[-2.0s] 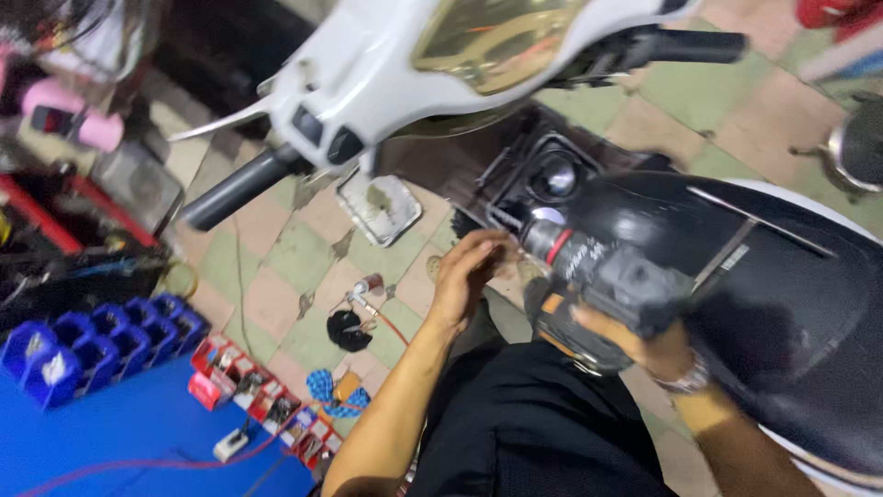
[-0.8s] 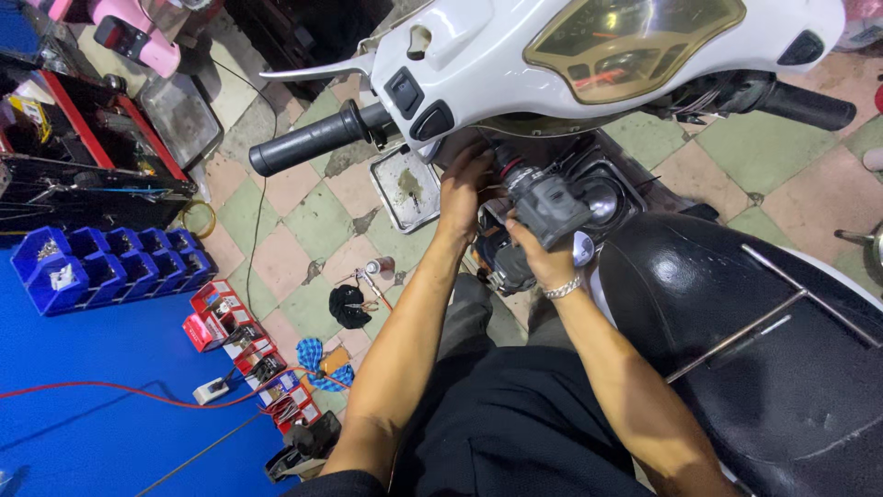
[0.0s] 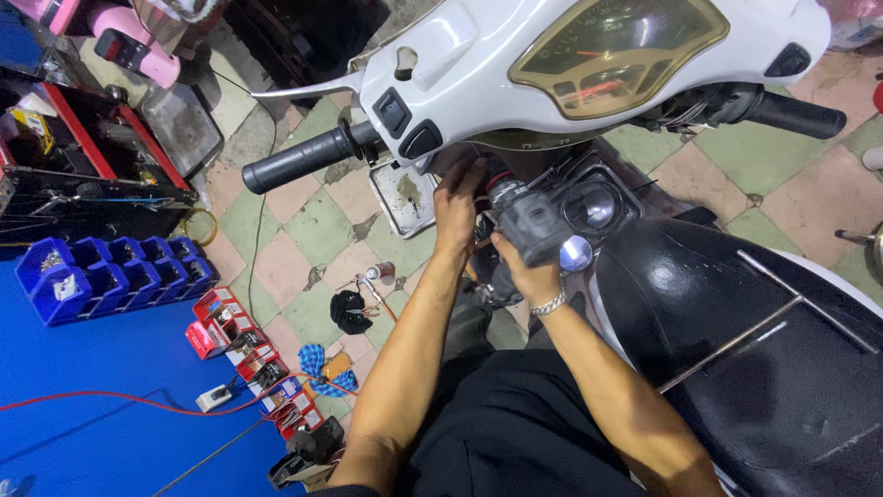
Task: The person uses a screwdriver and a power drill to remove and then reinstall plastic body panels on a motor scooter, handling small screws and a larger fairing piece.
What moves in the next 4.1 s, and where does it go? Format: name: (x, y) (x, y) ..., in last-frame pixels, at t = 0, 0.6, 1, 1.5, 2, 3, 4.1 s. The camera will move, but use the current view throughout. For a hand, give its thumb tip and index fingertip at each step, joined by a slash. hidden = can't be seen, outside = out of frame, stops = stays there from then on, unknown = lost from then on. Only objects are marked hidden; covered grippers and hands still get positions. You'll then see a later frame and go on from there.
grey cordless drill with red ring: (524, 218) (544, 206) (548, 207) (549, 205) (537, 204) (533, 211) (537, 230)
left hand: (474, 167)/(480, 156) (508, 151)/(481, 140) (496, 155)/(496, 144) (498, 160)/(500, 161) (476, 154)/(484, 146) (455, 150)/(475, 150) (443, 140)/(473, 147)
right hand: (495, 239)/(503, 229) (513, 229)/(511, 231) (514, 226)/(512, 222) (515, 225)/(510, 228) (508, 227)/(502, 226) (504, 231)/(499, 234) (508, 250)/(499, 249)

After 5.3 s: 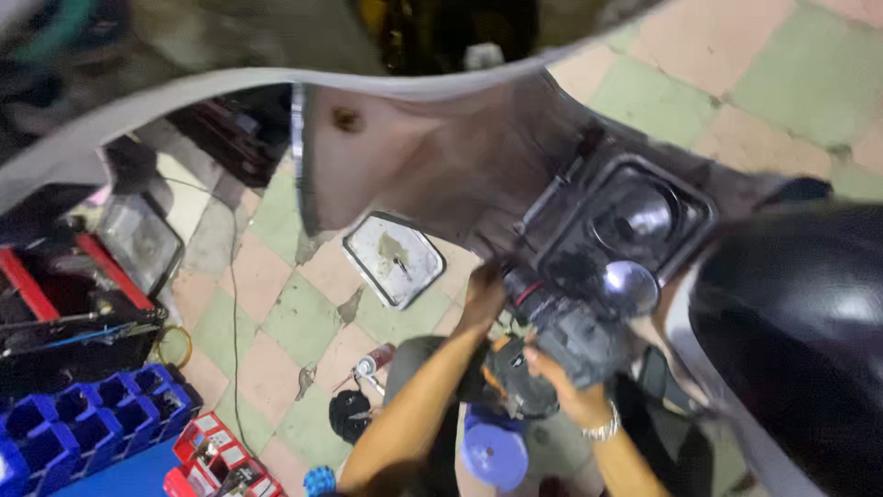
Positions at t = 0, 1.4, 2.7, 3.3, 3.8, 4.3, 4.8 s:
grey cordless drill with red ring: (568, 335) (462, 279) (463, 302) (460, 280) (464, 284) (479, 279) (497, 294)
left hand: (501, 272)/(507, 261) (428, 312)/(458, 276) (381, 254)/(322, 255) (378, 253)/(320, 260) (378, 254)/(322, 258) (389, 264)/(321, 276) (376, 270)/(343, 280)
right hand: (529, 355)/(531, 344) (460, 311)/(456, 298) (485, 317)/(470, 290) (479, 315)/(468, 309) (487, 317)/(480, 309) (486, 314)/(485, 305) (488, 331)/(492, 319)

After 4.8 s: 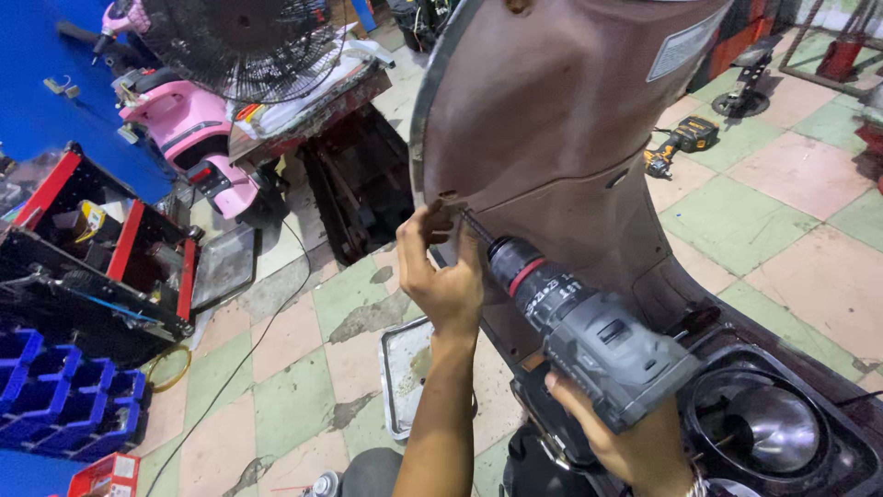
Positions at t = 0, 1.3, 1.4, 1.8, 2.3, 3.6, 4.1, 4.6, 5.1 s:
grey cordless drill with red ring: (590, 334) (555, 312) (556, 314) (560, 310) (607, 335) (627, 335) (576, 321) (595, 332) (732, 459)
left hand: (467, 219)/(430, 205) (468, 223)/(428, 207) (469, 224)/(429, 207) (466, 223)/(421, 202) (460, 278)/(453, 282) (464, 246)/(482, 255) (401, 254)/(439, 254) (447, 206)/(414, 214) (600, 379)/(580, 353)
right hand: (552, 381)/(564, 369) (523, 365)/(525, 356) (521, 366)/(527, 357) (525, 366)/(528, 356) (562, 382)/(575, 376) (580, 386)/(587, 376) (541, 371)/(546, 375) (555, 380)/(558, 379) (650, 473)/(665, 454)

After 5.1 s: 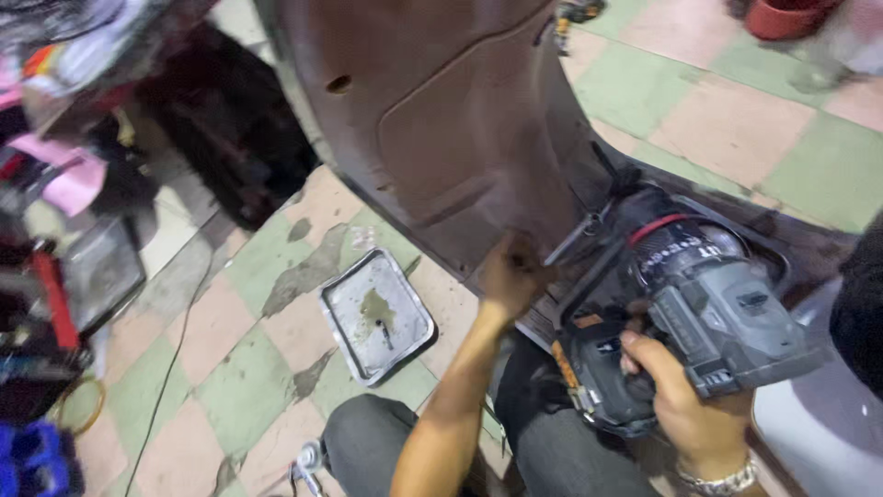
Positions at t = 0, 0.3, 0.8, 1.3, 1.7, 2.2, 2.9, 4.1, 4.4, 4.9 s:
grey cordless drill with red ring: (706, 301) (761, 391) (514, 447) (204, 174) outside outside outside outside outside outside
left hand: (558, 267)/(534, 247) (579, 286)/(562, 269) (386, 303)/(387, 344) (175, 239)/(198, 244) outside outside outside outside (566, 22)/(568, 39) outside
right hand: (633, 340)/(643, 317) (675, 414)/(682, 387) outside/(601, 456) (178, 235)/(202, 200) outside outside outside outside outside outside

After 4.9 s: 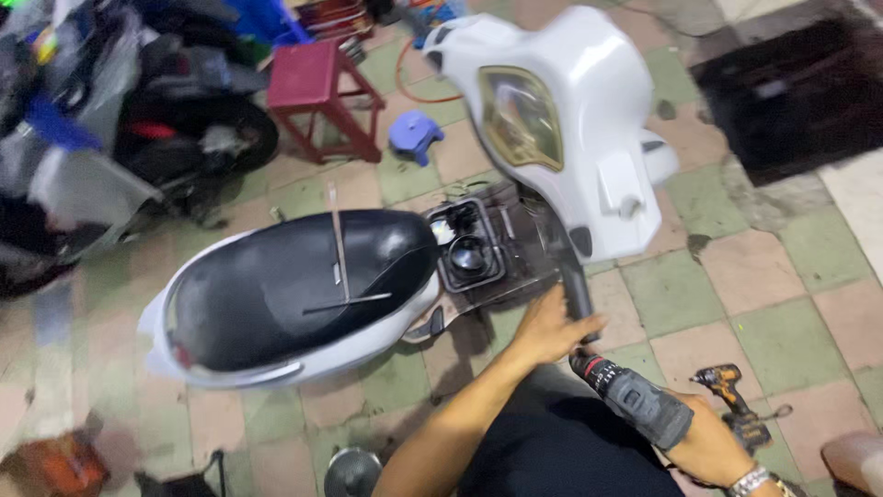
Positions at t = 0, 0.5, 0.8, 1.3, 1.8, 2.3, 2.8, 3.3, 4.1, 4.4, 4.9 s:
grey cordless drill with red ring: (635, 398) (561, 381) (501, 321) (470, 268) (462, 264) (462, 266) (455, 261) (444, 243) (451, 243) (446, 251) (446, 256)
white scooter handlebar with speedometer: (545, 121) (469, 108) stops
left hand: (607, 321)/(575, 288) (651, 277)/(650, 271) (512, 253)/(510, 250) (523, 226)/(520, 210) (519, 233)/(521, 212) (517, 229)/(517, 207) (515, 225)/(518, 201) (454, 243)/(449, 224) (465, 249)/(457, 225) (458, 246)/(458, 243) (459, 275)/(455, 258)
right hand: (645, 423)/(638, 402) (549, 407)/(557, 385) (484, 341)/(502, 320) (453, 270)/(481, 261) (445, 266)/(471, 261) (443, 269)/(470, 260) (439, 269)/(481, 262) (433, 272)/(464, 256) (436, 266)/(466, 256) (445, 280)/(471, 259) (470, 311)/(500, 278)

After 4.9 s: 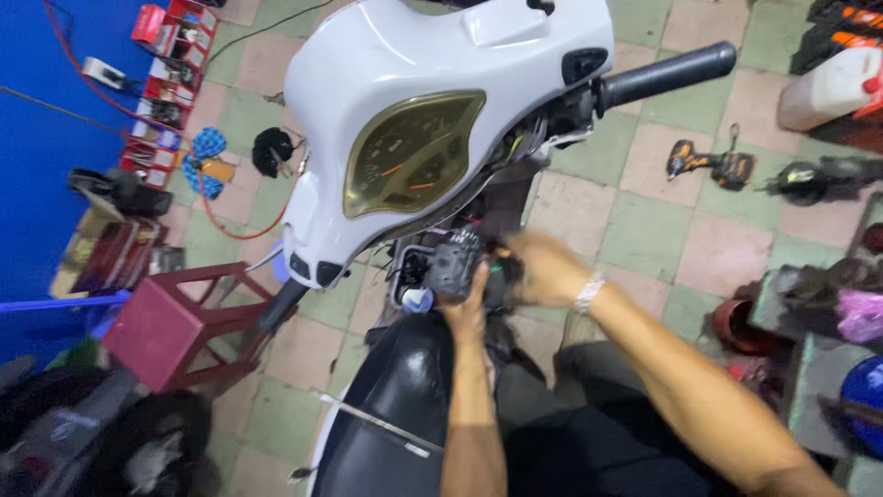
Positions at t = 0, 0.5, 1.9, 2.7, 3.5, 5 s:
grey cordless drill with red ring: (458, 268) (474, 275) (504, 271) (492, 262) (487, 278) (491, 292)
left hand: (484, 271)/(465, 261) (503, 263)/(488, 261) (518, 254)/(506, 256) (516, 257)/(504, 257) (509, 271)/(501, 267) (513, 292)/(501, 296)
right hand: (519, 287)/(512, 239) (488, 161)/(486, 156) (505, 160)/(488, 154) (504, 147)/(489, 142) (494, 150)/(480, 149) (504, 186)/(504, 169)

